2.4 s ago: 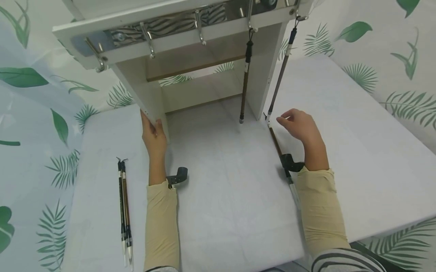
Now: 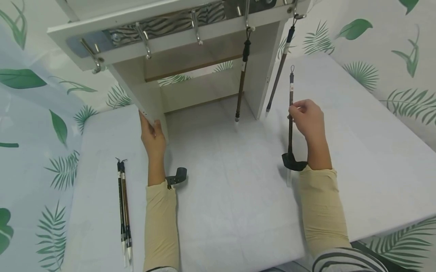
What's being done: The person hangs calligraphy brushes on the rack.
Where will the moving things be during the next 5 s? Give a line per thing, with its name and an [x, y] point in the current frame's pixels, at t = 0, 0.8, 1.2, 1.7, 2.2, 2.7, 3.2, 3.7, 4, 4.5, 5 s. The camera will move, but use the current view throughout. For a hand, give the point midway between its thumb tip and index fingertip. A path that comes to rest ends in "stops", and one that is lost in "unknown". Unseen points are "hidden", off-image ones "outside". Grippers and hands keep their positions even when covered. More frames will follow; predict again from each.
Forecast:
reddish-brown calligraphy brush: [291, 124] [294, 110] [289, 106] [281, 103] [252, 104] [224, 106] [217, 109] stops
right hand: [300, 107] [305, 93] [299, 92] [290, 90] [260, 93] [233, 99] [224, 101] stops

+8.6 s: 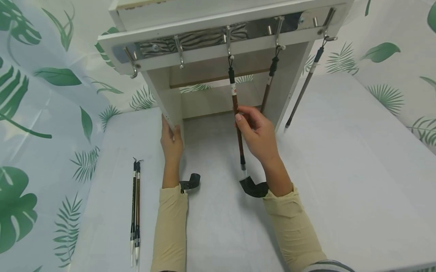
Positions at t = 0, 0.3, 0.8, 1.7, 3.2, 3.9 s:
reddish-brown calligraphy brush: [238, 122] [236, 120] [235, 116] [231, 104] stops
right hand: [244, 115] [242, 115] [242, 115] [243, 116] [310, 103] [284, 106]

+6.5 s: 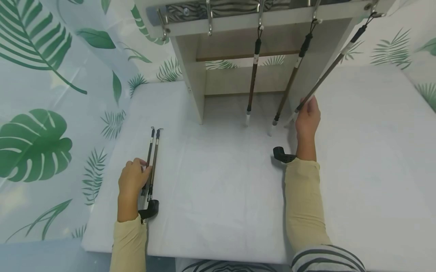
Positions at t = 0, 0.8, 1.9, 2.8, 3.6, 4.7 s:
black calligraphy brush: [148, 165] [142, 153] [190, 86] [188, 90] [198, 98] [192, 102]
left hand: [155, 166] [147, 154] [197, 109] [193, 110] [203, 118] [198, 120]

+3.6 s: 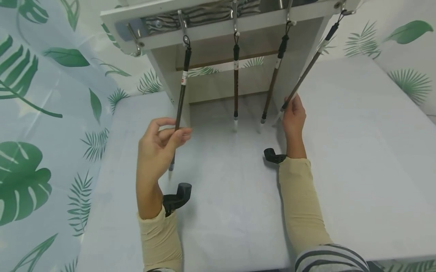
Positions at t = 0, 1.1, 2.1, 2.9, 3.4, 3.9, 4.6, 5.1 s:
black calligraphy brush: [180, 110] [168, 116] [172, 115] [175, 114] [175, 115] [180, 114] [188, 111] [191, 107]
left hand: [188, 129] [183, 131] [186, 130] [186, 129] [187, 129] [192, 129] [201, 127] [205, 123]

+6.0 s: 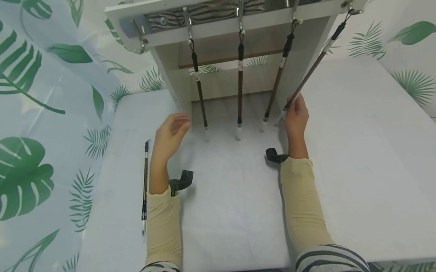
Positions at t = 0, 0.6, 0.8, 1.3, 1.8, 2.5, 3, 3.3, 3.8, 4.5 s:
brown calligraphy brush: [145, 188] [145, 188] [145, 188] [145, 188] [145, 188] [145, 188] [145, 185] [145, 182] [146, 169] [150, 160]
left hand: [196, 119] [169, 123] [156, 126] [145, 149] [149, 154] [154, 161] [157, 165] [156, 164] [157, 146] [161, 134]

